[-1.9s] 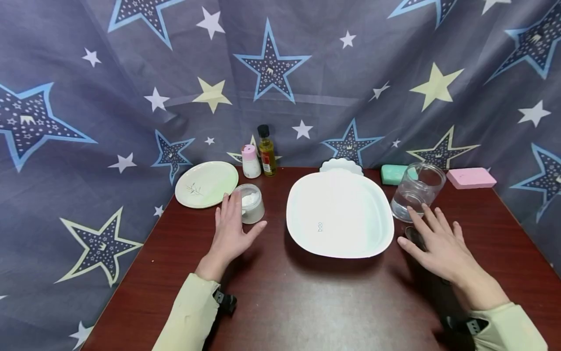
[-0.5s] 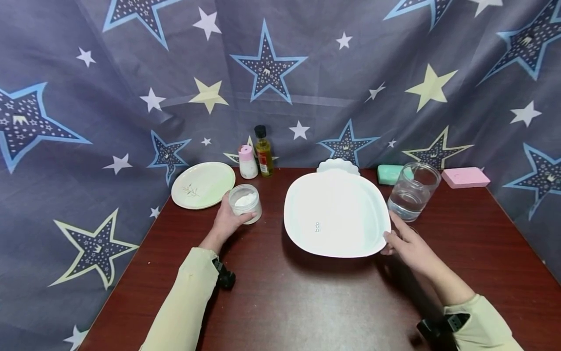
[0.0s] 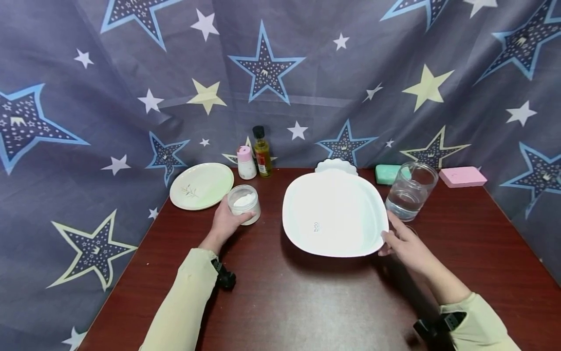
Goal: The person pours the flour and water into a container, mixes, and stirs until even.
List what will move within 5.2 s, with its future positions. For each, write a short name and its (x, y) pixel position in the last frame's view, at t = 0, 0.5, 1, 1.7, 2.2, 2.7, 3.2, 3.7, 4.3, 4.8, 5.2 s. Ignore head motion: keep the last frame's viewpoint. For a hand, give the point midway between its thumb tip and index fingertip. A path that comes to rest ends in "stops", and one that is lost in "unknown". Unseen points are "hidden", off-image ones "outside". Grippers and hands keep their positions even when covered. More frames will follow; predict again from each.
small clear jar of flour: (245, 205) (245, 198) (260, 188) (293, 185) (306, 188) (311, 191) (313, 192) (315, 194) stops
left hand: (238, 201) (241, 195) (258, 189) (283, 186) (297, 185) (296, 186) (300, 187) (304, 182) stops

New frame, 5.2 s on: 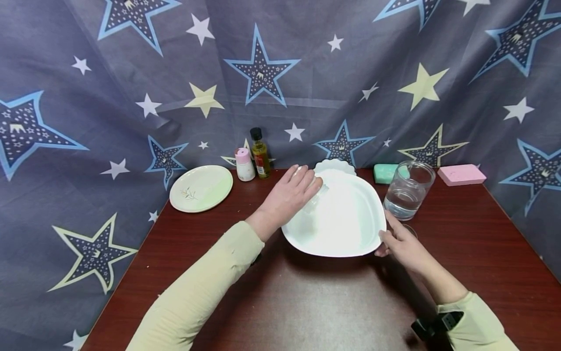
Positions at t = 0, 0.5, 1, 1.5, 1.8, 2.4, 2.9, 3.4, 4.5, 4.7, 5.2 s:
small clear jar of flour: (314, 198) (314, 198) (314, 195) (297, 181) (279, 180) (248, 198) (247, 208) stops
left hand: (303, 184) (303, 186) (303, 187) (290, 182) (276, 175) (244, 192) (242, 206) (235, 204) (285, 220) stops

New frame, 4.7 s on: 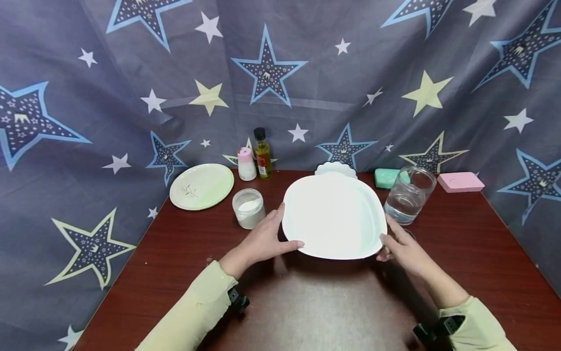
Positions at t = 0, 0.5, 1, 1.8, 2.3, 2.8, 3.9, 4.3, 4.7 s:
large clear water cup: (409, 196) (409, 196) (409, 196) (409, 196) (410, 196) (409, 196) (416, 189) (408, 186) (398, 181)
right hand: (375, 222) (377, 221) (408, 209) (409, 192) (408, 188) (405, 189) (408, 183) (398, 185) (390, 184)

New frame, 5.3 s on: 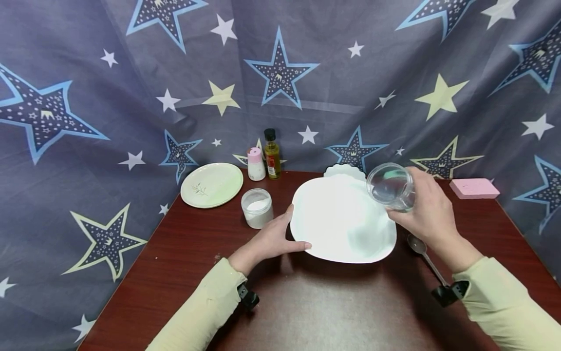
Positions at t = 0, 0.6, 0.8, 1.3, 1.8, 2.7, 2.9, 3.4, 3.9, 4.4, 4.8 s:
large clear water cup: (392, 187) (380, 190) (378, 191) (374, 193) (372, 192) (368, 190) (368, 191) (366, 190) (366, 190) (368, 189) (370, 188)
right hand: (389, 190) (381, 192) (380, 193) (376, 194) (373, 194) stops

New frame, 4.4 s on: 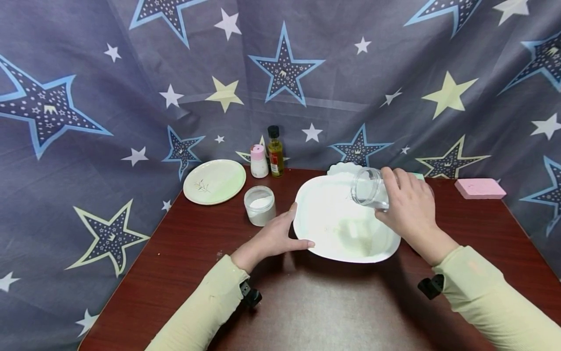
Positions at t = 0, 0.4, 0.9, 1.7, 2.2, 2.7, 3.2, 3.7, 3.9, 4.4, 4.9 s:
large clear water cup: (373, 188) (375, 188) (376, 188) (377, 188) (382, 185) (420, 180) (435, 191) (437, 200) stops
right hand: (375, 190) (377, 190) (379, 189) (381, 189) (384, 187) (412, 174) (429, 182) (434, 190) (433, 191) (438, 196) (441, 222)

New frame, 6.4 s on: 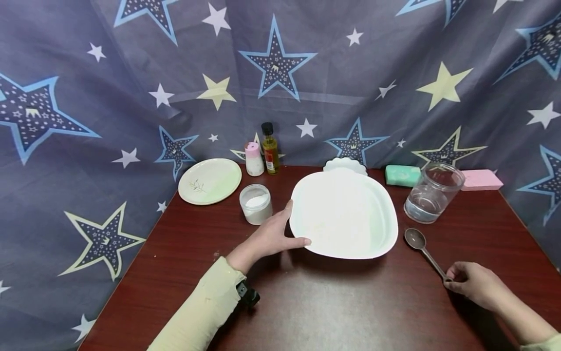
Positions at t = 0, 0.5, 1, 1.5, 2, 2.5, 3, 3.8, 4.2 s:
brown wooden spoon: (427, 255) (425, 253) (439, 225) (439, 202) (398, 198) (371, 204) (364, 214) (346, 231) (334, 227)
right hand: (439, 280) (439, 277) (446, 256) (442, 231) (418, 216) (390, 211) (376, 210) (357, 221) (342, 216)

